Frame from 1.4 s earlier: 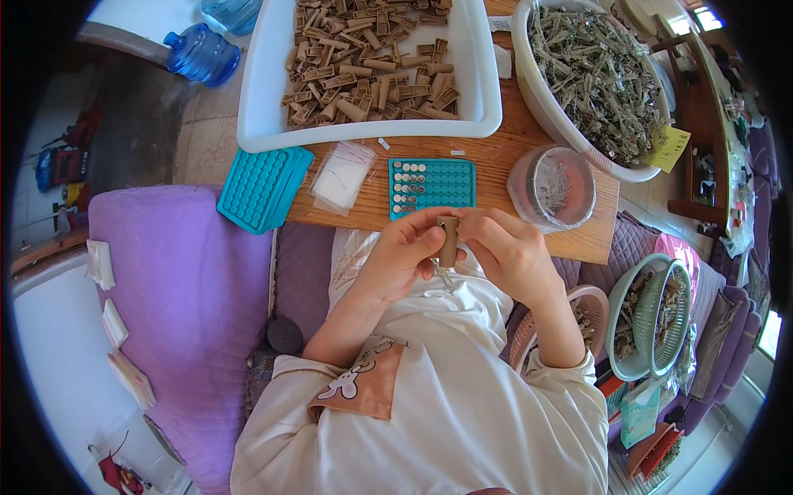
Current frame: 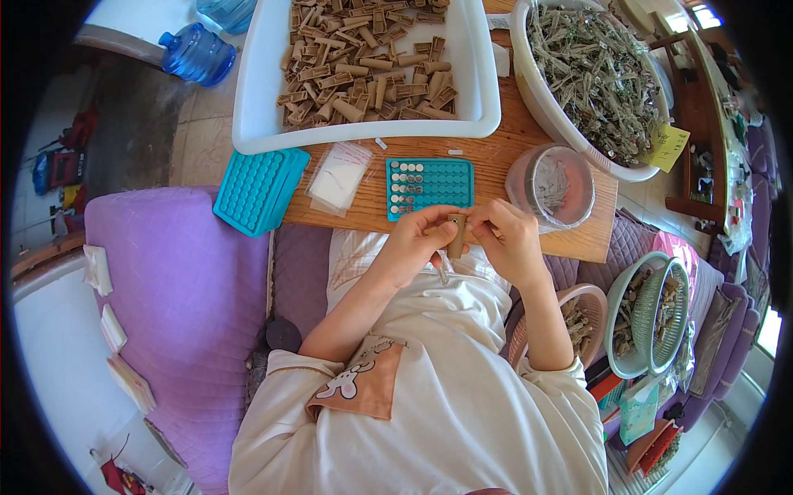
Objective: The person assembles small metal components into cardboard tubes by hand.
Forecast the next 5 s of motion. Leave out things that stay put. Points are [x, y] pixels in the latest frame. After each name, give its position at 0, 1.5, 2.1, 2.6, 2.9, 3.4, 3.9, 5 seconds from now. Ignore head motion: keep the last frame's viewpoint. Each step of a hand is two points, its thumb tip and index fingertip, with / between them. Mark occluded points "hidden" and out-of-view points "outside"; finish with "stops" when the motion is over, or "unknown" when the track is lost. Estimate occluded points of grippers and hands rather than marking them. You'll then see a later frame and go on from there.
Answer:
brown half-tube shell: hidden hidden hidden [439, 46] [459, 76] [450, 189] [450, 210] [440, 197]
metal LED module with wire bundle: hidden hidden hidden [711, 109] [697, 118] [505, 194] [470, 222] [440, 196]
left hand: [456, 222]/[467, 213] [453, 102]/[441, 91] [442, 103]/[439, 88] [447, 57]/[448, 53] [457, 53]/[487, 59] [466, 215]/[460, 155] [462, 243]/[455, 183] [425, 199]/[444, 166]
right hand: [474, 222]/[480, 222] [602, 327]/[605, 312] [633, 124]/[636, 118] [706, 85]/[717, 77] [727, 107]/[729, 95] [509, 201]/[519, 190] [472, 231]/[486, 229] [461, 223]/[469, 194]

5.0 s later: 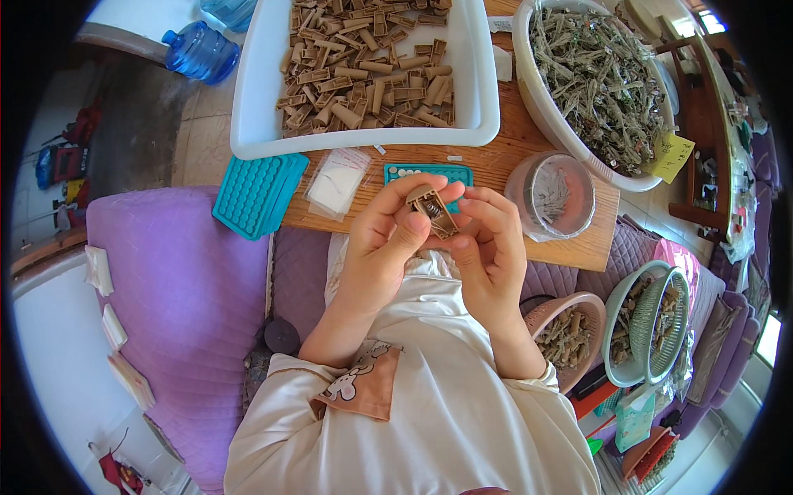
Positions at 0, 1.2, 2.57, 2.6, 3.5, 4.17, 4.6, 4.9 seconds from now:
brown half-tube shell: [432, 210] [429, 209] [369, 222] [371, 224] [380, 224] [385, 235] [396, 229] [386, 231]
metal LED module with wire bundle: [432, 209] [432, 210] [370, 220] [372, 223] [379, 222] [385, 232] [396, 225] [385, 228]
left hand: [417, 213]/[438, 178] [433, 219]/[435, 182] [358, 213]/[366, 187] [361, 216]/[371, 190] [378, 220]/[389, 198] [384, 232]/[396, 209] [398, 233]/[408, 209] [382, 226]/[398, 212]
right hand: [455, 235]/[463, 207] [444, 223]/[440, 188] [431, 178]/[428, 163] [429, 177]/[425, 162] [423, 203]/[425, 186] [423, 196]/[423, 184] [408, 228]/[409, 223] [425, 212]/[430, 195]

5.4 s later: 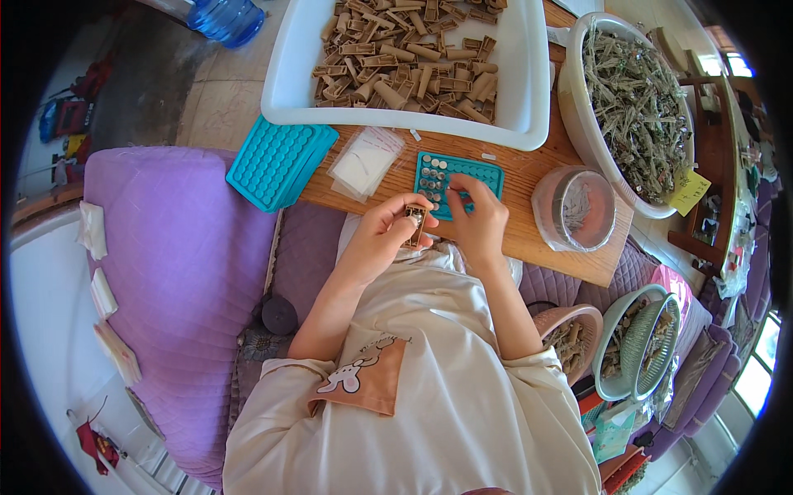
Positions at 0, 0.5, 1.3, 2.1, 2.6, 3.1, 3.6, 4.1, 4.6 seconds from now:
brown half-tube shell: [414, 224] [427, 218] [443, 234] [415, 236] [420, 233] [446, 205] [461, 214] [471, 222] [474, 220]
metal LED module with wire bundle: [414, 222] [426, 217] [443, 234] [416, 232] [421, 229] [446, 205] [465, 217] hidden hidden
brown half-tube cover: hidden hidden hidden hidden [465, 63] [487, 198] [475, 214] stops
left hand: [412, 219]/[429, 206] [425, 222]/[442, 204] [445, 247]/[449, 224] [413, 230]/[428, 211] [425, 232]/[438, 212] [434, 207]/[443, 177] [459, 225]/[461, 189] [488, 237]/[480, 196] [489, 237]/[487, 209]
right hand: [454, 193]/[456, 185] [443, 229]/[451, 224] [458, 240]/[463, 224] [424, 86]/[414, 84] [480, 73]/[469, 54] [487, 223]/[491, 203] [473, 235]/[485, 221] [459, 235]/[473, 222] [455, 241]/[459, 229]

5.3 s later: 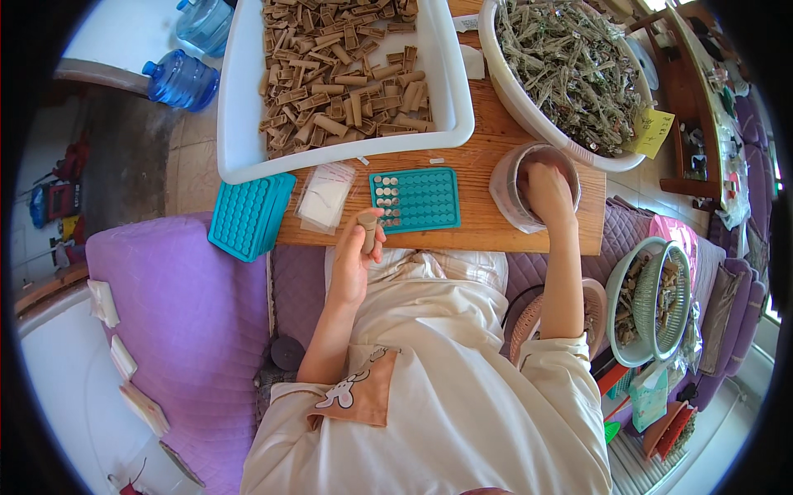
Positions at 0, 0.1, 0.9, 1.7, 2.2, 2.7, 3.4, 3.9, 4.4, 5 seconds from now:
brown half-tube shell: [367, 231] [368, 233] [402, 240] [419, 247] [427, 250] [425, 251] [435, 249] hidden hidden hidden
brown half-tube cover: [368, 230] [369, 231] [403, 239] [419, 247] [429, 250] [427, 251] [437, 249] hidden hidden hidden
small clear plastic tab: hidden hidden [553, 174] [447, 228] [433, 233] hidden hidden hidden hidden hidden
left hand: [356, 224]/[378, 212] [358, 226]/[381, 213] [387, 235]/[401, 216] [397, 230]/[424, 223] [406, 229]/[436, 227] [418, 233]/[437, 228] [434, 235]/[452, 233] [425, 161]/[433, 149] [394, 64]/[389, 59] [419, 58]/[404, 52]
right hand: [529, 179]/[528, 175] [528, 181]/[528, 177] [557, 177]/[552, 173] [466, 221]/[462, 210] [447, 233]/[446, 230] [443, 234]/[441, 231] [454, 239]/[453, 234] [606, 284]/[607, 276] [588, 117]/[591, 111] [565, 15]/[572, 19]

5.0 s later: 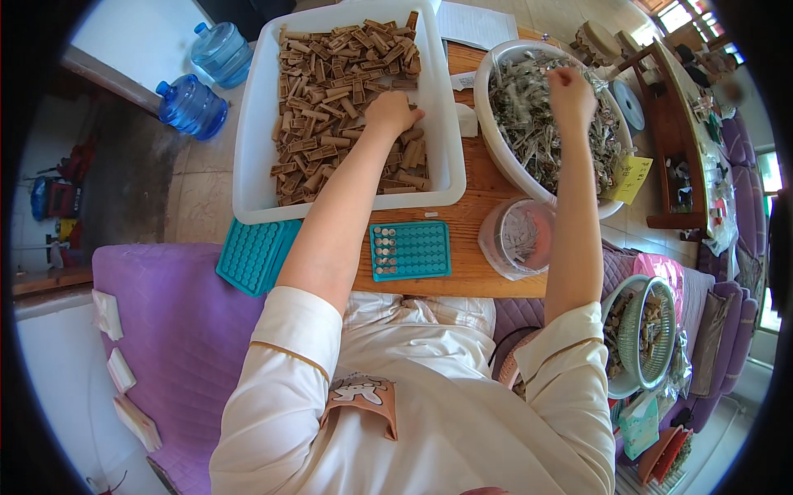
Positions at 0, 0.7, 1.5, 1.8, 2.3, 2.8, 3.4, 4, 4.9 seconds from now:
brown half-tube shell: hidden [390, 81] [432, 255] [416, 277] [416, 270] [403, 261] [393, 258] [394, 269] [364, 272]
metal LED module with wire bundle: hidden [648, 87] [461, 250] [427, 282] [418, 272] [403, 260] [392, 256] [395, 269] [364, 271]
left hand: [418, 114]/[404, 107] [400, 86]/[394, 81] [410, 245]/[429, 230] [419, 295]/[420, 257] [412, 280]/[418, 244] [393, 258]/[406, 242] [375, 254]/[393, 240] [394, 275]/[393, 252] [360, 268]/[362, 249]
right hand: [551, 73]/[558, 75] [658, 80]/[653, 74] [472, 255]/[472, 247] [438, 287]/[444, 285] [427, 290]/[426, 278] [420, 277]/[422, 261] [423, 273]/[415, 244] [396, 276]/[394, 248] [401, 248]/[400, 233]

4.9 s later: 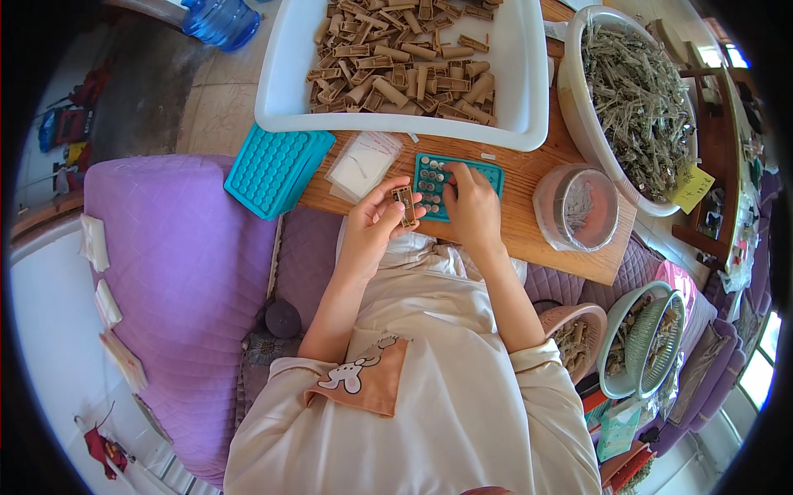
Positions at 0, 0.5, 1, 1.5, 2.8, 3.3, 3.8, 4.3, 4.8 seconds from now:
brown half-tube shell: [404, 207] [402, 214] [395, 215] [410, 222] [426, 224] [446, 230] [427, 219] [408, 216] [399, 213]
metal LED module with wire bundle: [404, 205] [402, 210] [395, 213] [410, 219] [426, 223] [446, 230] [427, 216] [409, 210] [400, 207]
left hand: [401, 201]/[405, 180] [399, 209]/[408, 189] [394, 215]/[400, 193] [408, 219]/[417, 198] [429, 229]/[438, 210] [436, 240]/[447, 220] [425, 222]/[439, 201] [403, 210]/[415, 191] [395, 211]/[408, 190]
right hand: [448, 187]/[451, 170] [432, 208]/[432, 196] [442, 200]/[443, 184] [428, 218]/[426, 202] [442, 224]/[448, 219] [455, 234]/[441, 207] [440, 216]/[425, 192] [449, 33]/[435, 27] [446, 50]/[427, 48]

